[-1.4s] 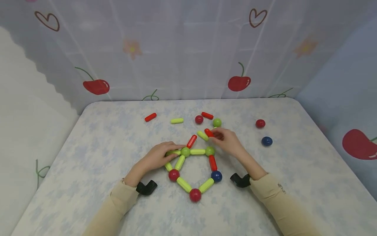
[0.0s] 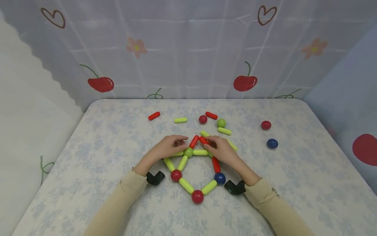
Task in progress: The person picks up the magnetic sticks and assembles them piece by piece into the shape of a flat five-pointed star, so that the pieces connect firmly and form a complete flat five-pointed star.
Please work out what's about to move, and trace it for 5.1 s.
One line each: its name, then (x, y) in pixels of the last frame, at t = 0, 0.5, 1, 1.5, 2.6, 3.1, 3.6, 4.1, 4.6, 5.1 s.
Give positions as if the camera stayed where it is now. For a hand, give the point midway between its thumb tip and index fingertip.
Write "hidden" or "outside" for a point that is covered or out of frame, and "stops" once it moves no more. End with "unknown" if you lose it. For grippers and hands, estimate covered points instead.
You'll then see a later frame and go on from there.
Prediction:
magnetic stick and ball star frame: (198, 172) (201, 172) (202, 173) (202, 173) (203, 176) (203, 176) (203, 176) (203, 175) (201, 176) (208, 169)
red magnetic stick: (204, 142) (204, 142) (205, 144) (205, 144) (205, 144) (205, 144) (208, 145) (206, 144) (200, 146) (184, 150)
blue magnetic ball: (272, 144) (272, 144) (269, 141) (266, 140) (200, 134) (200, 134) (200, 134) (199, 136) (192, 139) (172, 153)
left hand: (190, 144) (197, 142) (195, 143) (195, 144) (198, 145) (198, 140) (198, 140) (198, 141) (192, 148) (177, 160)
right hand: (205, 142) (205, 143) (244, 130) (262, 138) (199, 133) (199, 133) (205, 137) (222, 161) (220, 179) (219, 156)

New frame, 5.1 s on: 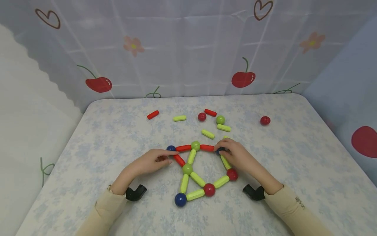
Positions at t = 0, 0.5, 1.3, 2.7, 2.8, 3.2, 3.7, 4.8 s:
red magnetic stick: (184, 148) (180, 150) (179, 148) hidden hidden hidden hidden (182, 157)
lime green magnetic stick: (208, 134) (207, 134) (211, 130) (194, 138) stops
lime green magnetic stick: (227, 138) (227, 138) (227, 138) (227, 138) (227, 138) (227, 138) (222, 136) (206, 137)
left hand: (177, 158) (189, 147) (190, 147) (193, 144) stops
right hand: (219, 153) (212, 139) (213, 132) (197, 132) (200, 130) (226, 134) (222, 135) (207, 137)

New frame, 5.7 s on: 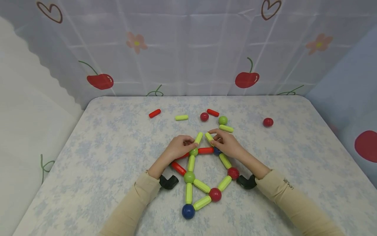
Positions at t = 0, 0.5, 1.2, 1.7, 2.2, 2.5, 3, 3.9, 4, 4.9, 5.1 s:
magnetic stick and ball star frame: (210, 169) (209, 170) (209, 170) (210, 170) (210, 171) (210, 172) (210, 172) (209, 172) (210, 171) (204, 159) (204, 161)
red magnetic stick: (184, 157) (184, 157) (184, 157) (184, 157) (184, 157) (184, 157) (184, 157) (185, 158) (183, 161) (180, 178) (181, 183)
blue magnetic ball: hidden hidden hidden hidden hidden hidden hidden hidden (169, 170) (176, 196) (180, 200)
lime green magnetic stick: (199, 139) (198, 139) (198, 139) (199, 139) (199, 140) (200, 141) (200, 142) (198, 142) (196, 144) (176, 154) (175, 159)
lime green magnetic stick: (210, 139) (211, 141) (211, 141) (211, 141) (211, 141) (211, 141) (211, 141) (210, 143) (208, 142) (181, 142) (178, 146)
green magnetic ball: (223, 121) (223, 120) (218, 117) (204, 129) (203, 130) (204, 131) (204, 133) (203, 133) (199, 134) (173, 143) hidden
left hand: (199, 145) (199, 145) (198, 145) (198, 145) (198, 144) (199, 144) (199, 144) (199, 142) (198, 143) (185, 142) (187, 145)
right hand: (210, 137) (222, 121) (216, 118) (203, 128) (204, 129) (205, 130) (210, 136) (229, 170) (230, 168) (214, 143) (213, 143)

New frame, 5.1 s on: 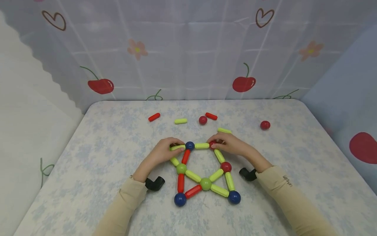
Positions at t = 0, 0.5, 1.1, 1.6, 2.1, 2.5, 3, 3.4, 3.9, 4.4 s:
magnetic stick and ball star frame: (203, 163) (204, 163) (204, 163) (204, 163) (205, 165) (206, 167) stops
lime green magnetic stick: (224, 130) (224, 130) (222, 120) (216, 126) (201, 139) (201, 140) stops
left hand: (186, 147) (188, 148) (187, 149) (188, 149) (189, 150) (190, 151) (191, 152) (198, 150) stops
right hand: (212, 145) (223, 133) (225, 123) (218, 127) (204, 137) (203, 138) (202, 138) (203, 138) (214, 116) (221, 118)

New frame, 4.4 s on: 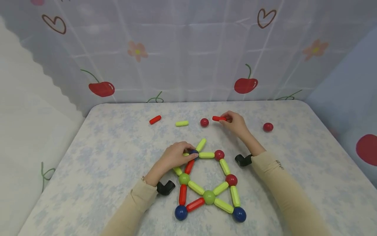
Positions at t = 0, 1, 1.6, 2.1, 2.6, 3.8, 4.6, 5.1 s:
red magnetic stick: (219, 119) (217, 133) (212, 144) stops
red magnetic ball: (268, 127) (268, 127) (268, 127) (268, 127) hidden (208, 134) (206, 134) (206, 137)
right hand: (223, 119) (219, 128) (211, 139) (210, 141) (254, 117) (208, 132) stops

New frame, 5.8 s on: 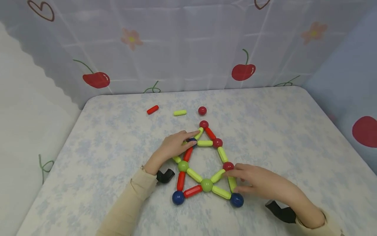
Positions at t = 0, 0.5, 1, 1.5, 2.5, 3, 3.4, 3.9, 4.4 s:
magnetic stick and ball star frame: (206, 161) (205, 158) (205, 157) (197, 158) (201, 161) stops
red magnetic stick: (181, 182) (190, 187) (223, 185) (219, 183) (220, 190) stops
blue magnetic ball: (178, 197) (195, 203) (238, 190) (234, 186) (235, 194) stops
lime green magnetic stick: (176, 159) (174, 165) (196, 186) (192, 190) (192, 194) stops
lime green magnetic stick: hidden hidden (183, 178) (178, 184) stops
green magnetic ball: hidden hidden (182, 193) (179, 201) stops
lime green magnetic stick: (199, 133) (189, 134) (176, 157) (168, 163) stops
red magnetic stick: (210, 133) (199, 131) (178, 143) (173, 146) (175, 144) stops
red magnetic ball: (204, 125) (190, 125) (166, 145) hidden hidden hidden hidden hidden hidden
lime green magnetic stick: (180, 113) (180, 113) (180, 113) (180, 113) (180, 113) (185, 120) (192, 132) (190, 133) (189, 134)
left hand: (199, 139) (191, 144) (181, 157) (183, 145) (186, 144) stops
right hand: (229, 183) (235, 180) (230, 148) (220, 143) (184, 115) (190, 121) (195, 130) (191, 131) (194, 116)

